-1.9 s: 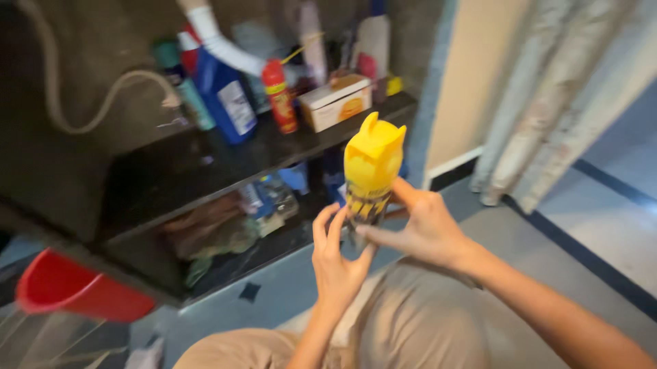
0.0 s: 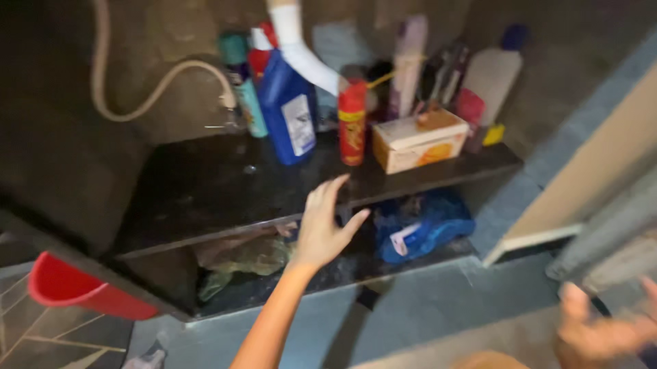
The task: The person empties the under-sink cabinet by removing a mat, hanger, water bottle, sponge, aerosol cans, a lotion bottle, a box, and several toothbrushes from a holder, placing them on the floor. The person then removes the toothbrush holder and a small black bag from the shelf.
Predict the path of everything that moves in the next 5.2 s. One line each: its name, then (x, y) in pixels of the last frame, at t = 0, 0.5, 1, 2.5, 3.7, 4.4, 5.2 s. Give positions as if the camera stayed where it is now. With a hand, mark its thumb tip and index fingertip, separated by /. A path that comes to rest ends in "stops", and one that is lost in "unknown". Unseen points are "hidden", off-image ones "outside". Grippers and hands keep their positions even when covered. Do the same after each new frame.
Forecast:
red HIT spray can with yellow straw: (352, 123) (356, 116) (356, 127) (344, 306) outside outside outside
left hand: (364, 214)/(342, 178) (355, 170)/(322, 126) (345, 173)/(331, 137) (339, 335)/(339, 300) (410, 347)/(419, 340) (387, 336)/(394, 324) (357, 202)/(348, 161)
right hand: (562, 297)/(641, 297) (353, 139)/(375, 108) (339, 134)/(362, 105) (392, 283)/(385, 266) outside outside (398, 111)/(419, 78)

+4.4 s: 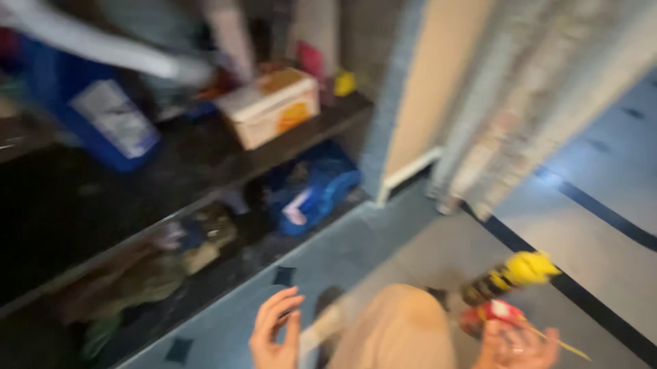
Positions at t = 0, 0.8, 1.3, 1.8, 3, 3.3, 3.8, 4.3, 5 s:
lavender air freshener can: (232, 43) (232, 43) (237, 39) (251, 98) (450, 284) (634, 351) (520, 358) (528, 347) hidden
left hand: (295, 313)/(298, 300) (221, 197)/(195, 157) (228, 202)/(184, 155) (215, 207)/(160, 173) (337, 346)/(301, 301) (318, 330)/(300, 297) (294, 330)/(273, 308) (315, 349)/(302, 324) (300, 289)/(292, 272)
right hand: (487, 324)/(542, 335) (233, 91)/(242, 51) (229, 64)/(256, 49) (240, 137)/(252, 111) (435, 308)/(440, 279) (589, 364)/(625, 341) (496, 356)/(535, 363) (494, 355)/(572, 368) (346, 200)/(363, 179)

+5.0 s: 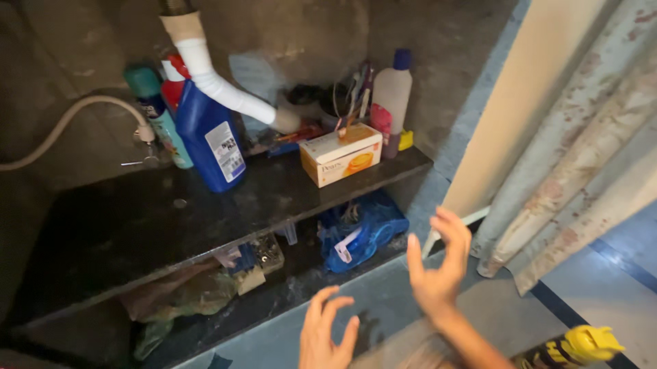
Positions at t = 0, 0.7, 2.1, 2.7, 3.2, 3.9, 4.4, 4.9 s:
Lizol bottle with blue cap: (390, 103) (392, 105) (344, 310) (316, 340) (339, 345) outside outside hidden
left hand: (354, 320)/(348, 301) (307, 264)/(281, 223) outside/(307, 339) outside/(339, 364) outside/(350, 368) outside/(358, 344) outside/(344, 354) outside/(320, 344)
right hand: (414, 241)/(435, 224) (379, 119)/(404, 111) (348, 322)/(348, 294) (348, 311)/(334, 297) (344, 338)/(339, 307) outside outside (468, 331)/(515, 323)

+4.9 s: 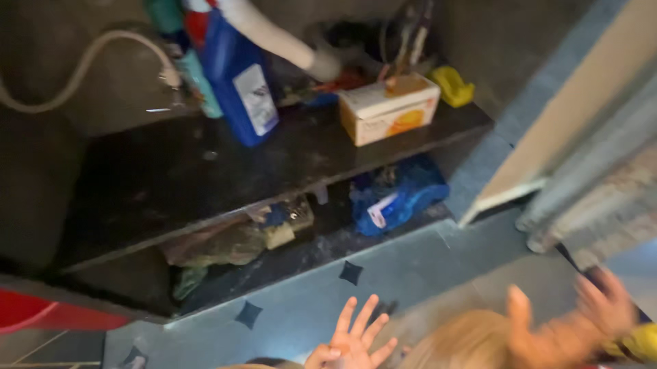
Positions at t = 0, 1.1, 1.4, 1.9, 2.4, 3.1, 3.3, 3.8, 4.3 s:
Pears soap box: (390, 110) (365, 146) (348, 241) (329, 299) (328, 299) (329, 293) (324, 289) (325, 295) (324, 312)
left hand: (331, 352)/(352, 295) (350, 201)/(298, 166) (334, 276)/(281, 243) (308, 304)/(291, 288) (289, 314)/(292, 292) (302, 307)/(299, 278) (292, 291)/(291, 264) (286, 294)/(286, 267) (276, 281)/(278, 274)
right hand: (526, 291)/(592, 288) (395, 109)/(382, 95) (376, 191)/(373, 181) (319, 268)/(315, 255) (343, 257)/(347, 245) (357, 298)/(339, 263) (369, 292)/(347, 262) (364, 288)/(346, 266) (326, 305)/(329, 279)

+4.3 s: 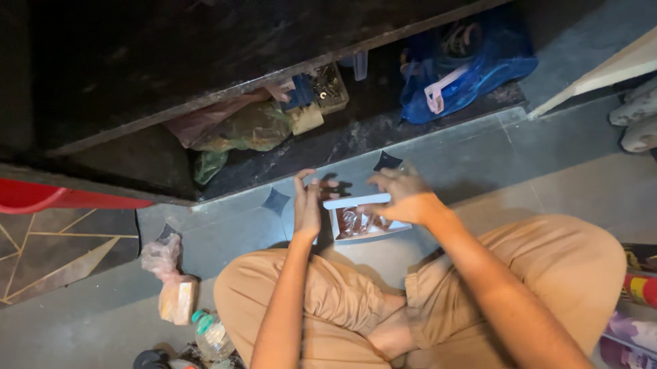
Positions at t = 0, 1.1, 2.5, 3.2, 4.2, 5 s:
Pears soap box: (364, 217) (402, 200) (624, 194) stops
left hand: (314, 181)/(315, 173) (317, 210)/(313, 205) outside outside outside outside
right hand: (369, 211)/(373, 184) (426, 180)/(420, 170) outside outside outside outside

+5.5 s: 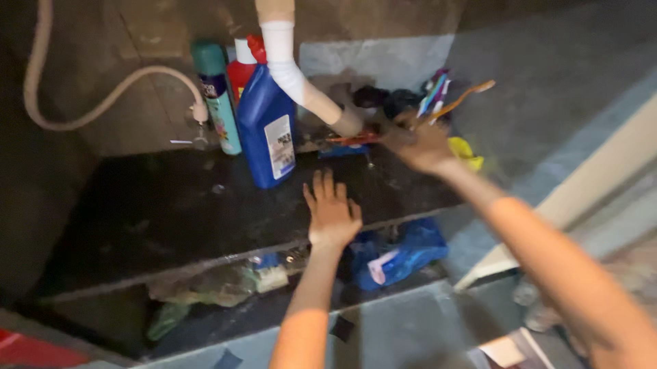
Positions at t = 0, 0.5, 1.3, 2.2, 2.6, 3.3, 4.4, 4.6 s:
wire head massager with pink handle: (431, 144) (465, 200) outside hidden hidden hidden hidden hidden
yellow plastic holder: (465, 154) (465, 154) (465, 154) (465, 154) (465, 154) (454, 171) (493, 318) (499, 344)
left hand: (350, 203)/(336, 185) (294, 257)/(289, 249) outside (382, 224)/(374, 197) (334, 193)/(329, 165) (327, 193)/(315, 168) (424, 321)/(420, 289) (432, 341)/(439, 319)
right hand: (391, 143)/(401, 130) (485, 220)/(488, 199) outside (495, 353)/(507, 350) (460, 176)/(455, 148) (473, 198)/(461, 180) outside/(499, 343) outside

